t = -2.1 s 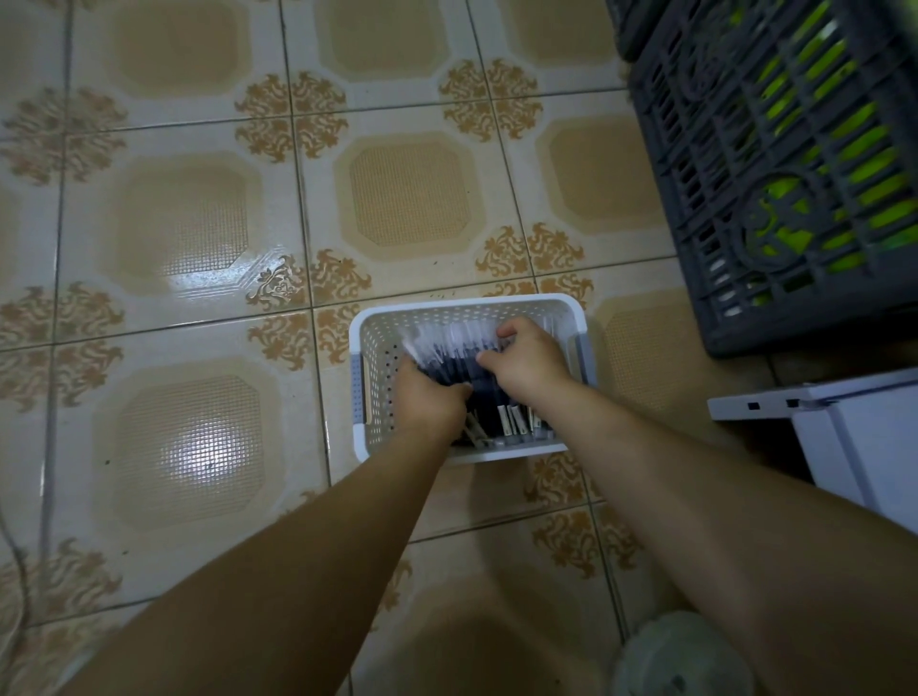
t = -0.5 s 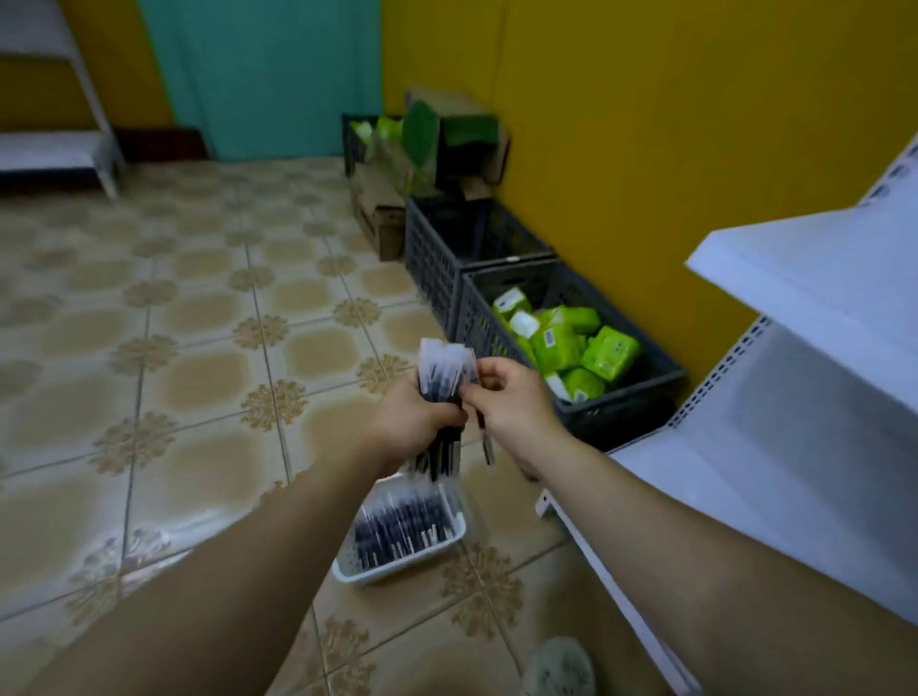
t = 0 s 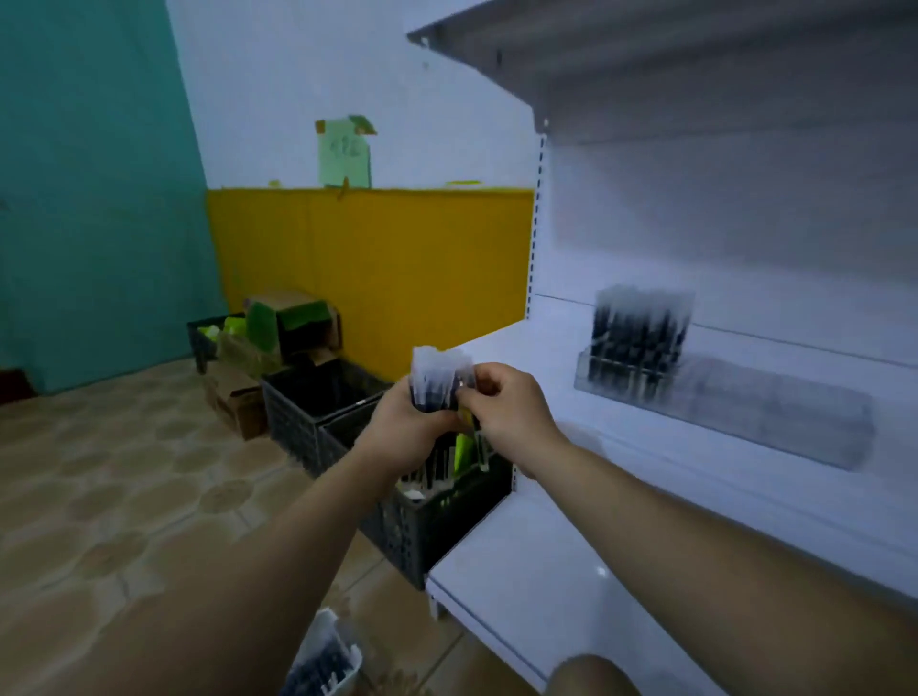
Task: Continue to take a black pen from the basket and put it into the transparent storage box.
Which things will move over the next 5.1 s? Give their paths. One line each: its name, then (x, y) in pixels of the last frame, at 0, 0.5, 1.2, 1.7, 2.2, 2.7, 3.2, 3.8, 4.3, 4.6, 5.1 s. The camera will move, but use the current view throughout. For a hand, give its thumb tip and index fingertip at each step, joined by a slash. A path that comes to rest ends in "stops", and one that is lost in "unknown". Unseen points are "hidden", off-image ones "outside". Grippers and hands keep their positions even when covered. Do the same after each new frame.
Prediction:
bunch of black pens: (436, 409) (604, 371) (631, 349) (629, 341) (636, 344) (630, 345) (642, 343) (619, 342) (619, 342) (620, 341) (627, 337)
black pen with clear cap: (478, 423) (677, 374) (726, 301) (703, 299) (697, 310) (684, 328) (684, 328) hidden hidden hidden hidden
black pen with clear cap: hidden hidden hidden hidden hidden hidden hidden (699, 313) (687, 335) (683, 332) hidden
left hand: (461, 420)/(469, 397) (628, 384)/(642, 356) (656, 356)/(659, 330) (653, 351)/(655, 324) (660, 354)/(661, 326) (654, 348)/(655, 322) (673, 339)/(673, 316) (645, 348)/(646, 328) (641, 349)/(646, 325) (647, 340)/(650, 318) (653, 333)/(659, 314)
right hand: (459, 387)/(452, 380) (653, 346)/(649, 350) (738, 291)/(736, 281) (722, 292)/(717, 283) (711, 297)/(710, 285) (705, 295)/(712, 292) (672, 307)/(671, 313) (714, 288)/(712, 285) (691, 310)/(695, 318) (687, 288)/(689, 305) (696, 286)/(704, 296)

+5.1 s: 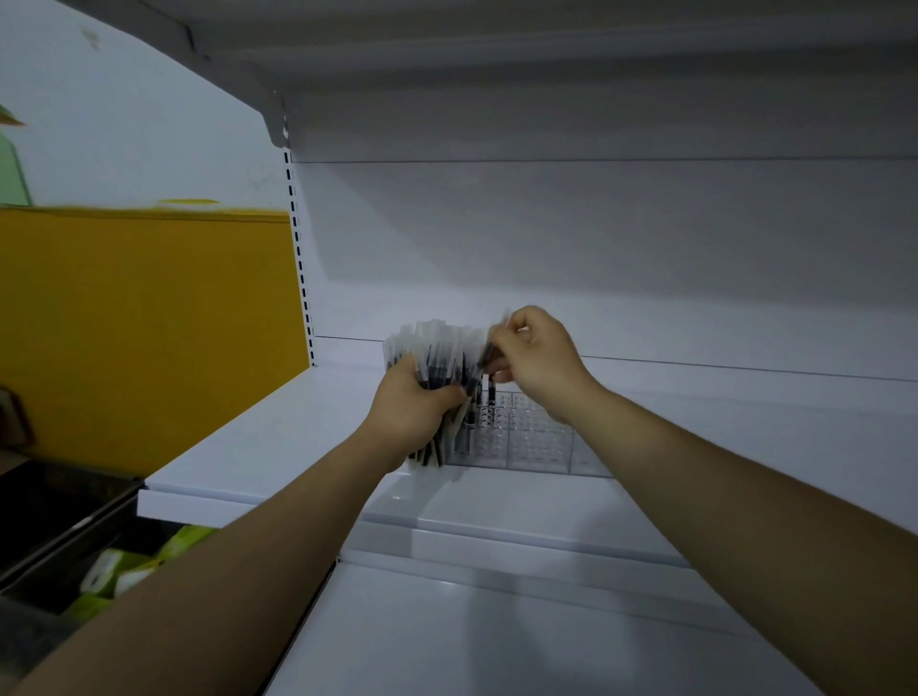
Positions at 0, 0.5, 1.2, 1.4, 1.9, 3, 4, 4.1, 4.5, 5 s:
left hand: (460, 384)/(462, 361) (447, 401)/(447, 379) (448, 392)/(447, 375) (466, 393)/(471, 378) (449, 398)/(444, 393) (468, 390)/(477, 377) (441, 387)/(443, 374) (442, 386)/(447, 375) (465, 385)/(478, 375) (454, 394)/(461, 387)
right hand: (492, 326)/(502, 337) (505, 321)/(508, 324) (493, 333)/(495, 338) (473, 345)/(465, 350) (524, 306)/(519, 317) (479, 344)/(477, 346) (480, 353)/(487, 360) (480, 356)/(489, 361) (478, 352)/(475, 357) (517, 329)/(516, 334)

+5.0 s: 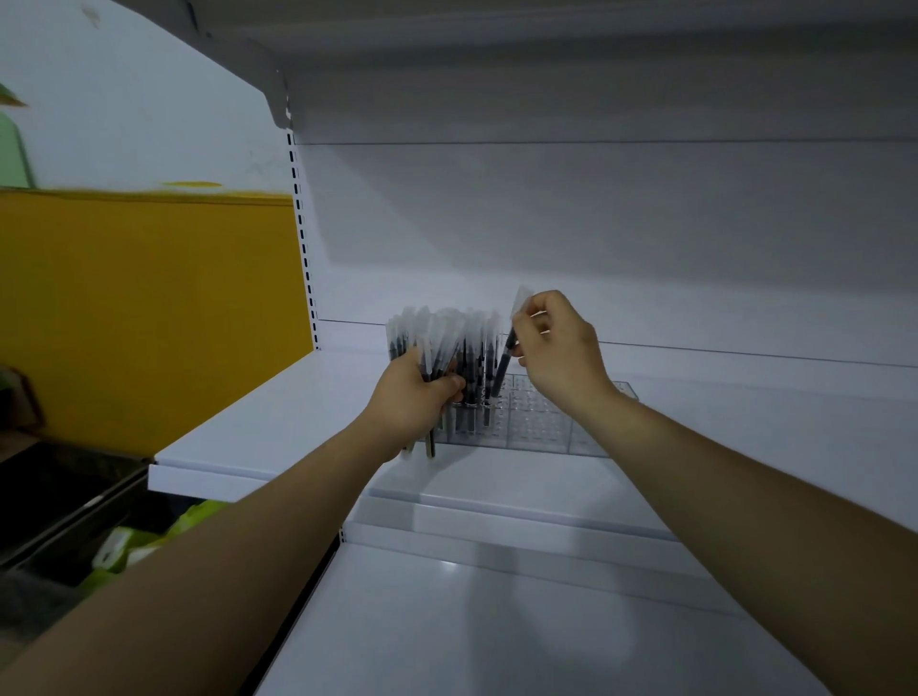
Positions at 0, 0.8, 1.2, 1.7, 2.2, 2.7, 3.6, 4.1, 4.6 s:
bunch of black pens: (435, 382) (434, 379) (458, 380) (453, 385) (443, 386) (467, 378) (445, 382) (454, 379) (456, 397)
black pen with clear cap: (508, 349) (494, 374) hidden hidden hidden hidden hidden hidden hidden
left hand: (456, 374)/(463, 367) (458, 367)/(461, 363) (486, 371)/(486, 362) (469, 379)/(475, 383) (467, 377)/(473, 371) (492, 365)/(502, 361) (459, 378)/(475, 372) (476, 373)/(489, 375) (478, 386)/(492, 381)
right hand: (518, 310)/(518, 315) (496, 329)/(497, 329) (532, 312)/(524, 320) (530, 310)/(525, 311) (510, 330)/(515, 340) (500, 322)/(504, 351) (517, 310)/(512, 314) (498, 311)/(488, 318) (558, 273)/(553, 283)

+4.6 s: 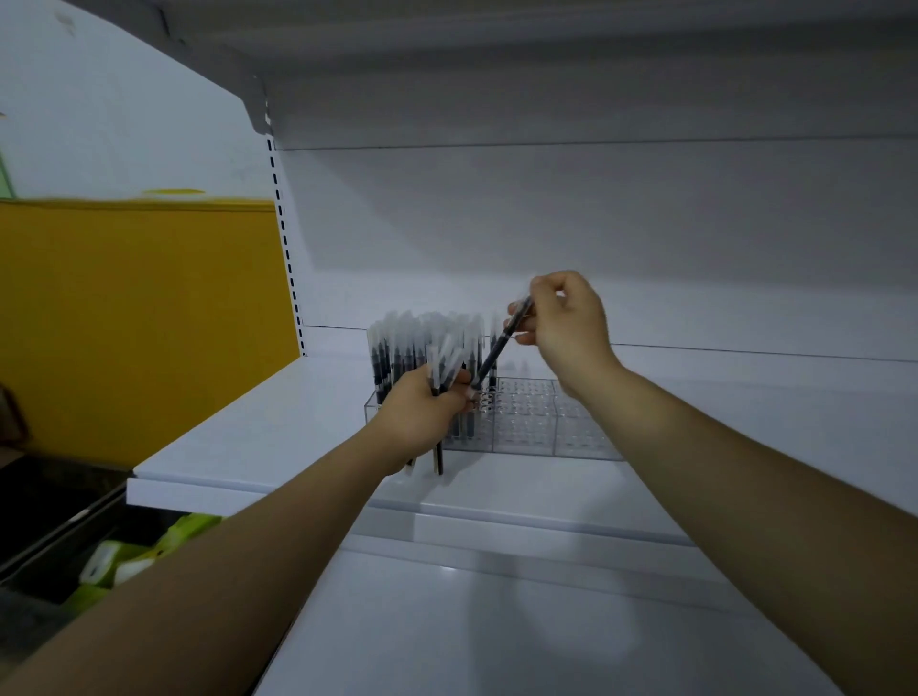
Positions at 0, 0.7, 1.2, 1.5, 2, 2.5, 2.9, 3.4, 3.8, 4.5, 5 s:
bunch of black pens: (439, 402) (419, 403) (427, 400) (425, 398) (428, 395) (431, 398) (433, 398) (433, 399) (428, 399) (427, 399) hidden
black pen with clear cap: (502, 342) (495, 343) (493, 360) (492, 358) (492, 357) (490, 367) (489, 369) hidden hidden hidden hidden
black pen with clear cap: hidden hidden hidden hidden hidden hidden hidden (497, 343) (497, 348) (488, 372) hidden
left hand: (461, 390)/(474, 385) (437, 396)/(450, 383) (449, 392)/(461, 383) (444, 390)/(458, 379) (450, 385)/(463, 377) (452, 391)/(464, 382) (460, 392)/(467, 383) (461, 388)/(468, 387) (442, 400)/(460, 386) (441, 401)/(462, 384) (468, 407)/(480, 401)
right hand: (537, 275)/(532, 286) (505, 289)/(506, 287) (499, 317)/(500, 316) (497, 311)/(503, 314) (496, 310)/(498, 318) (492, 326)/(493, 322) (490, 322)/(494, 334) (525, 282)/(527, 299) (504, 300)/(507, 299) (490, 327)/(498, 327) (490, 302)/(491, 321)

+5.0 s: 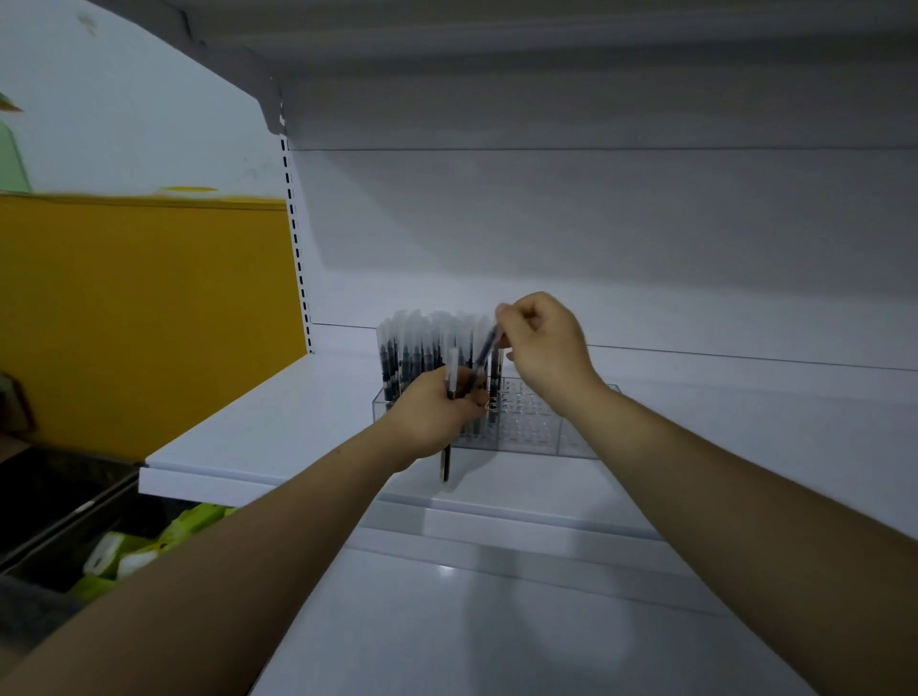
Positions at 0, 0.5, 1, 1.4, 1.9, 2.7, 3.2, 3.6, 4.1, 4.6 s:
black pen with clear cap: (483, 356) (498, 361) (494, 375) hidden hidden hidden hidden hidden hidden hidden
black pen with clear cap: (449, 410) (432, 416) (433, 415) (441, 414) (461, 416) (493, 374) (491, 381) hidden hidden hidden
left hand: (475, 405)/(487, 399) (454, 412)/(463, 387) (451, 412)/(465, 387) (455, 414)/(462, 416) (494, 425)/(474, 425) (451, 489)/(431, 447) (447, 485)/(430, 448) (414, 467)/(389, 421) outside/(80, 661) outside
right hand: (499, 302)/(500, 321) (500, 309)/(509, 311) (498, 334)/(504, 335) (459, 335)/(455, 345) (473, 337)/(478, 367) (496, 324)/(499, 313) (483, 350)/(498, 322) (437, 340)/(458, 299) (147, 575)/(198, 487) outside

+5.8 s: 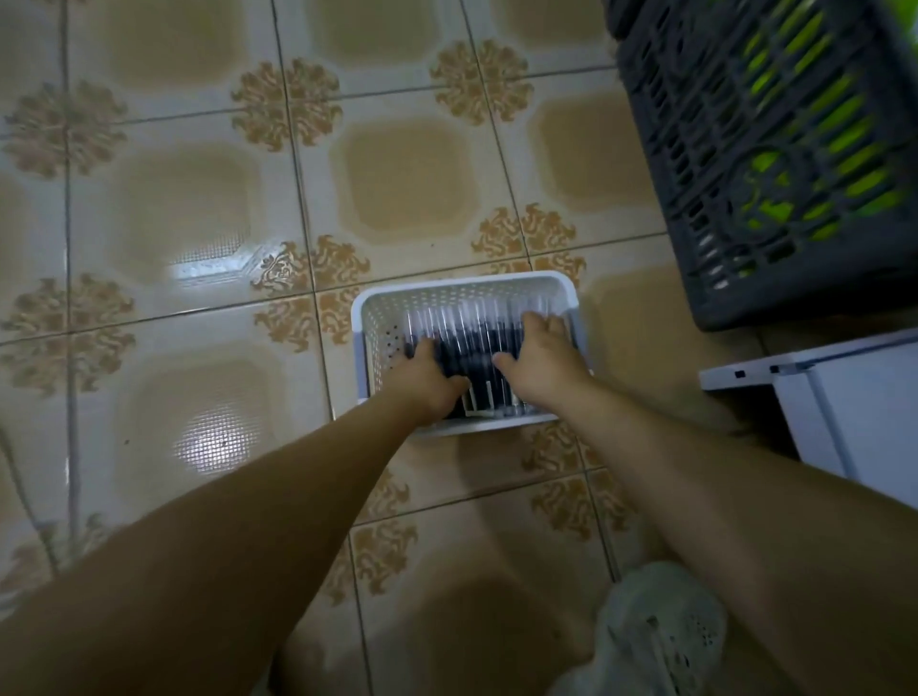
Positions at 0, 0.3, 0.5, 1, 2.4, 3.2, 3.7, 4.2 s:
bunch of black pens: (468, 354) (467, 356) (464, 352) (464, 355) (759, 195) hidden hidden hidden
left hand: (469, 377)/(430, 338) (463, 366)/(421, 332) (462, 365)/(411, 335) (487, 362)/(459, 349) (829, 226)/(888, 146) unknown
right hand: (496, 350)/(525, 314) (498, 342)/(525, 293) (494, 334)/(523, 295) (484, 334)/(484, 322) (834, 98)/(877, 76) unknown

